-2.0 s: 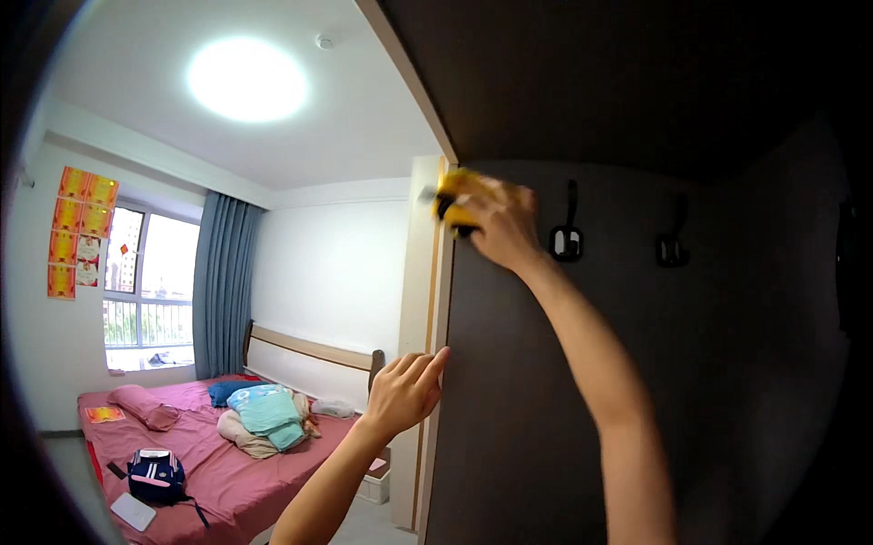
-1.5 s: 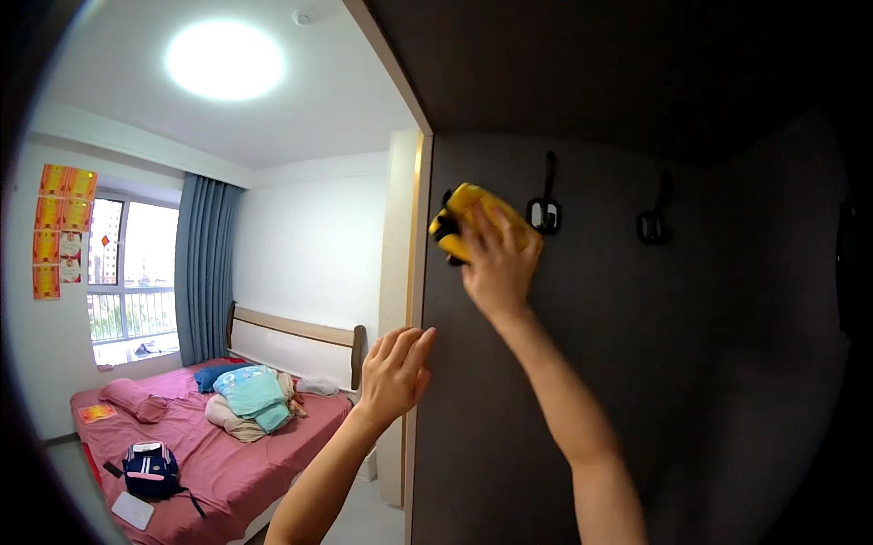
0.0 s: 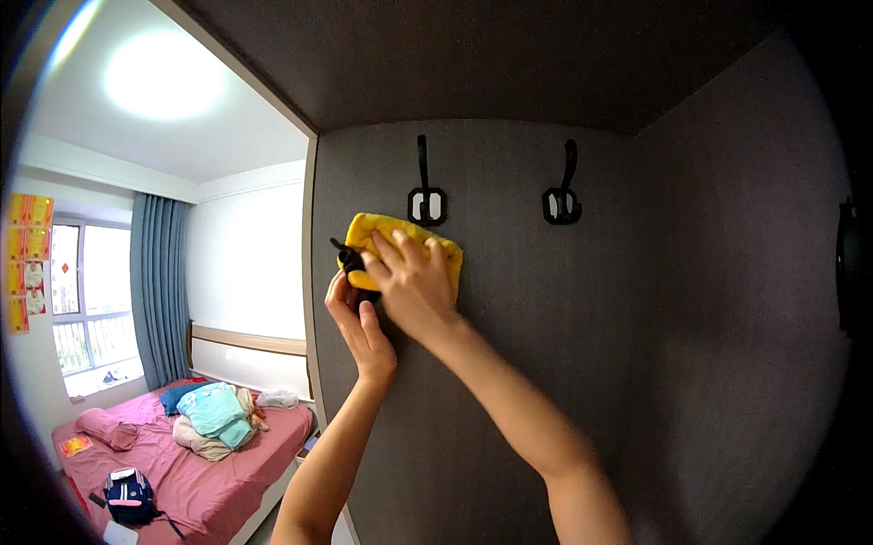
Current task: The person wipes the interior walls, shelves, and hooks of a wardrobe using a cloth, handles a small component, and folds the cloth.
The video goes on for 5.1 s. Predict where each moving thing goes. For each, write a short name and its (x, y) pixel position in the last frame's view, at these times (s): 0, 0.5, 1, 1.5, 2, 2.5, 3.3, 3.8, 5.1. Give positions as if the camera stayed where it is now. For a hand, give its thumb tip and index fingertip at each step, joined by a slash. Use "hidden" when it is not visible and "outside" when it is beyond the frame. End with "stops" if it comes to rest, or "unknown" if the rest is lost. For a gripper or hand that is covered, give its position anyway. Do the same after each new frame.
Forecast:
yellow and black cloth: (397, 256) (434, 159) (463, 168) (415, 184) (509, 164) (502, 187) (493, 192) (490, 194) (485, 188)
black coat hook: (427, 203) (430, 210) (426, 196) (411, 190) (396, 185) (403, 187) (411, 180) (429, 193) (436, 195)
left hand: (366, 296)/(345, 268) (428, 227)/(414, 209) (440, 215)/(435, 204) (436, 221)/(428, 212) (396, 205)/(399, 198) (375, 191)/(394, 190) (380, 181)/(398, 178) (424, 202)/(422, 192) (441, 215)/(421, 160)
right hand: (381, 273)/(370, 249) (461, 186)/(443, 157) (472, 153)/(464, 145) (434, 169)/(421, 162) (516, 163)/(512, 147) (505, 189)/(514, 160) (494, 200)/(506, 170) (492, 201)/(504, 169) (490, 199)/(496, 163)

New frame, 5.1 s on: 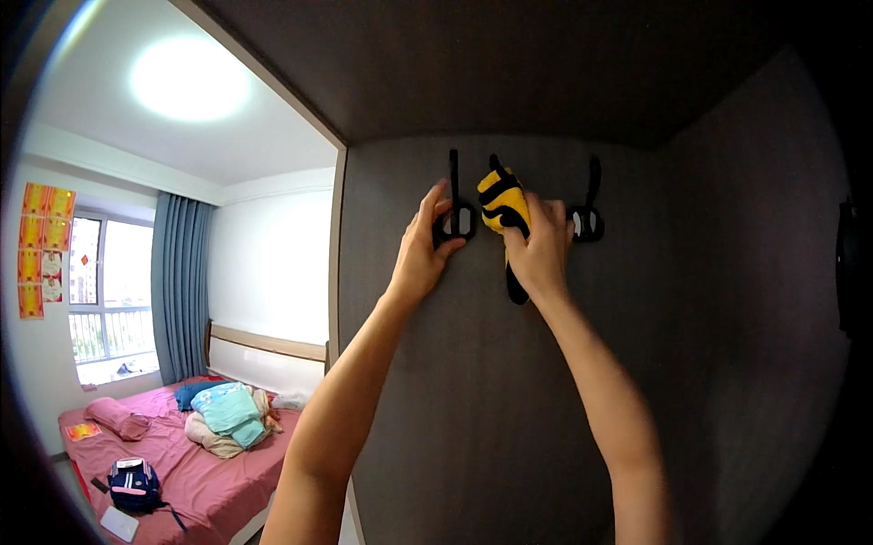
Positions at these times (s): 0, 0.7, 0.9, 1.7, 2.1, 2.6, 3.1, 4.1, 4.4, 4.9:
yellow and black cloth: (505, 213) (518, 212) (517, 211) (520, 209) (518, 208) (517, 206) (516, 206) (513, 212) (510, 225) (516, 239)
black coat hook: (457, 218) (457, 219) (457, 219) (444, 208) (446, 219) (445, 215) (451, 214) (453, 214) (448, 216) (408, 217)
left hand: (461, 238)/(442, 184) (448, 222)/(438, 187) (445, 218)/(433, 182) (448, 226)/(426, 164) (455, 246)/(443, 182) (455, 240)/(442, 178) (462, 241)/(447, 178) (453, 234)/(448, 187) (453, 233)/(441, 189) (410, 224)/(411, 204)
right hand: (510, 224)/(516, 188) (507, 234)/(510, 197) (509, 231)/(517, 194) (506, 223)/(519, 191) (503, 225)/(516, 191) (502, 226)/(516, 191) (500, 226)/(516, 191) (499, 231)/(512, 196) (501, 246)/(513, 211) (513, 261)/(525, 226)

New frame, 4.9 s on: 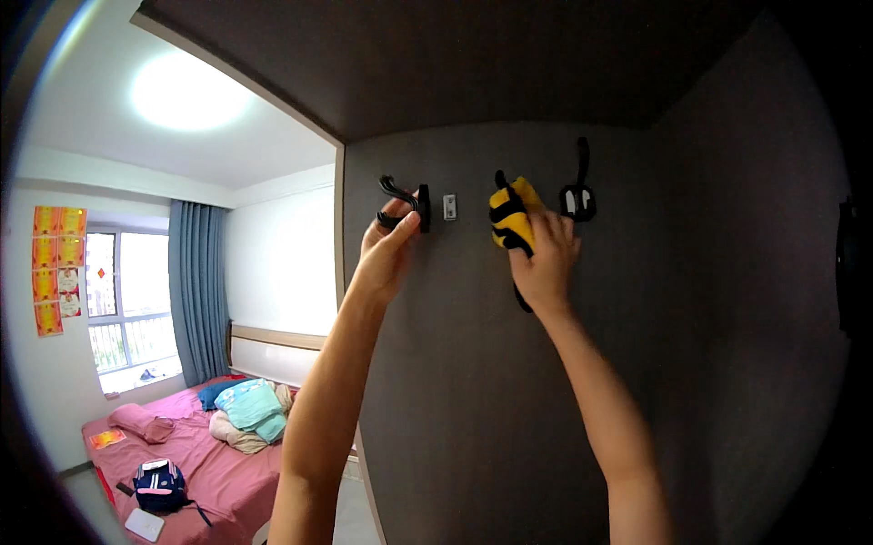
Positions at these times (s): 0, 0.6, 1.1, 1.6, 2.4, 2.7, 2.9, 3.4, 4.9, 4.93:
yellow and black cloth: (517, 221) (406, 283) (389, 395) (479, 511) (535, 339) (536, 272) stops
black coat hook: (411, 206) hidden hidden (421, 442) (418, 405) (395, 272) (402, 225) (442, 186) (458, 204) (457, 204)
left hand: (412, 212)/(412, 193) (357, 321)/(376, 293) (362, 414)/(386, 384) (391, 451)/(421, 416) (383, 409)/(417, 373) (371, 280)/(390, 250) (377, 228)/(397, 209) (445, 193)/(409, 149) (463, 215)/(431, 152) (468, 213)/(433, 153)
right hand: (515, 242)/(524, 208) (409, 303)/(387, 271) (396, 420)/(371, 401) (515, 523)/(471, 518) (557, 361)/(541, 325) (519, 286)/(510, 261) (514, 291)/(505, 265) stops

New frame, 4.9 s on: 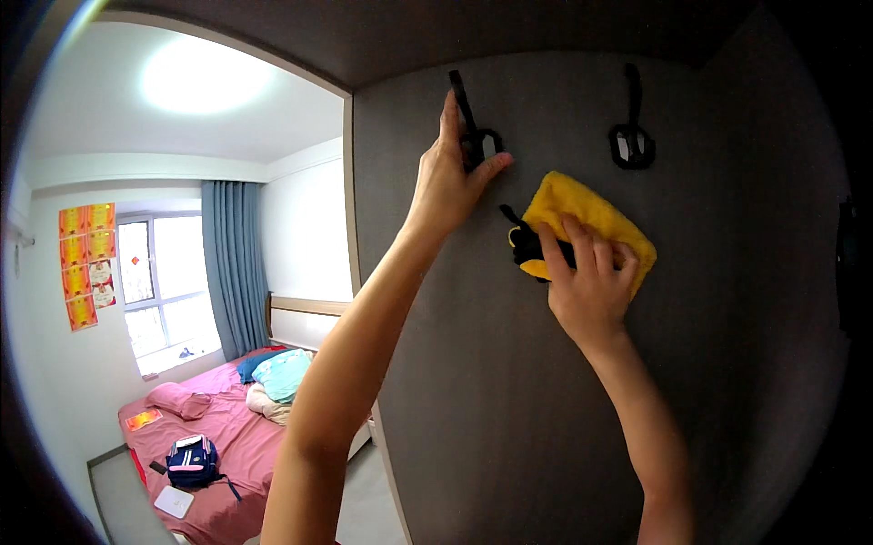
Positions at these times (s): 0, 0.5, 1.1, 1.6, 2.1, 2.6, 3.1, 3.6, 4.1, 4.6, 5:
yellow and black cloth: (581, 236) (582, 237) (581, 237) (584, 238) (582, 237) (580, 242) (674, 206) (630, 225) (668, 197) (629, 370) (680, 321)
left hand: (499, 160)/(450, 90) (483, 166)/(454, 91) (489, 167)/(446, 95) (493, 168)/(459, 92) (495, 163)/(469, 88) (505, 166)/(478, 105) (448, 252)/(454, 230) (563, 267)/(560, 239) (605, 167)/(597, 119) (601, 289)/(603, 244) (479, 397)/(487, 374)
right hand: (556, 252)/(548, 221) (552, 257)/(542, 225) (553, 256)/(543, 224) (556, 255)/(545, 225) (552, 253)/(541, 226) (547, 257)/(537, 228) (661, 228)/(662, 185) (628, 252)/(625, 215) (655, 225)/(659, 179) (607, 393)/(613, 366) (663, 332)/(691, 298)

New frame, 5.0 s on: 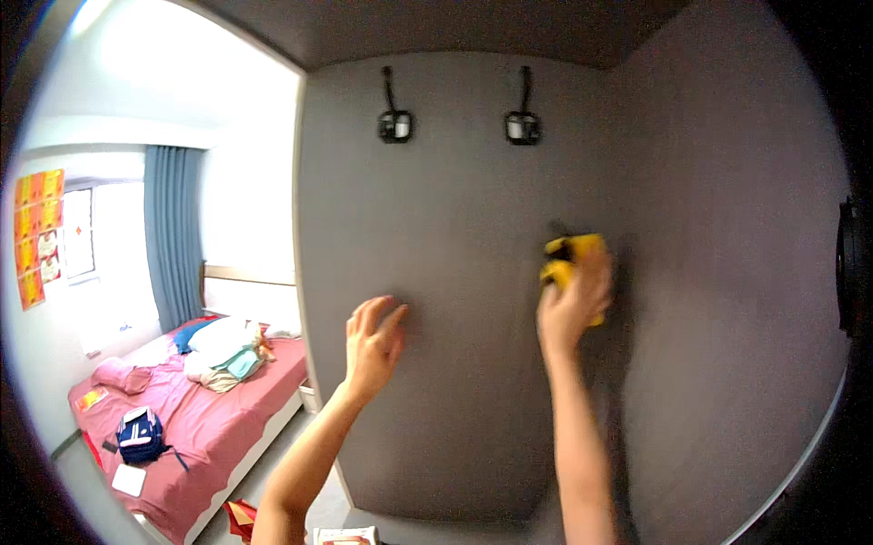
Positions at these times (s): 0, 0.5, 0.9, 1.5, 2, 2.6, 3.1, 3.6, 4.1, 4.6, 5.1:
yellow and black cloth: (576, 272) (381, 196) (367, 400) (425, 246) (489, 302) (489, 449) (510, 394) (576, 319) (545, 456) (545, 469) (405, 416)
left hand: (399, 328)/(405, 307) (324, 365)/(337, 347) (313, 389)/(320, 380) (335, 389)/(344, 376) (404, 364)/(416, 344) (428, 350)/(434, 327) (423, 352)/(430, 327) (421, 351)/(428, 326) (442, 412)/(453, 395) (377, 427)/(379, 403) (325, 446)/(336, 417)
right hand: (561, 281)/(584, 253) (363, 208)/(356, 174) (354, 411)/(341, 400) (418, 273)/(397, 246) (479, 318)/(456, 305) (482, 460)/(465, 450) (486, 410)/(482, 394) (564, 341)/(553, 320) (531, 461)/(528, 450) (538, 478)/(559, 460) (386, 433)/(377, 416)

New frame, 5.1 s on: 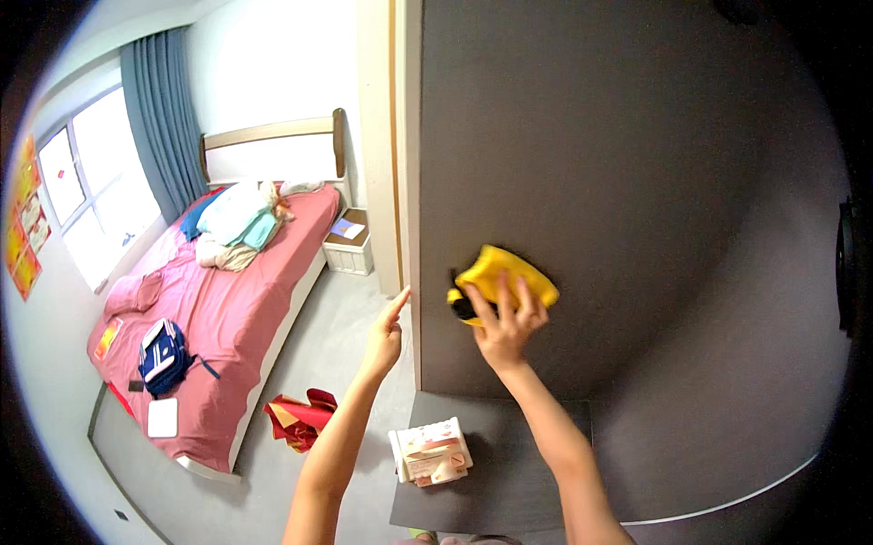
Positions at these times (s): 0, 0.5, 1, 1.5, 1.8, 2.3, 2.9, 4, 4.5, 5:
yellow and black cloth: (502, 285) (562, 333) (509, 334) (540, 355) (617, 361) (432, 353) (455, 341) (586, 373) (622, 354) (562, 401)
left hand: (388, 327)/(401, 287) (402, 335)/(398, 303) (390, 349)/(398, 310) (407, 358)/(404, 325) (401, 362)/(397, 324) (395, 362)/(395, 339) (404, 379)/(401, 350) (478, 381)/(482, 363) (470, 377)/(476, 361) (452, 391)/(459, 370)
right hand: (475, 306)/(470, 286) (556, 354)/(544, 346) (491, 349)/(497, 331) (535, 370)/(523, 360) (593, 365)/(617, 357) (422, 372)/(409, 361) (443, 359)/(434, 349) (574, 381)/(566, 373) (607, 357)/(631, 350) (559, 399)/(578, 409)

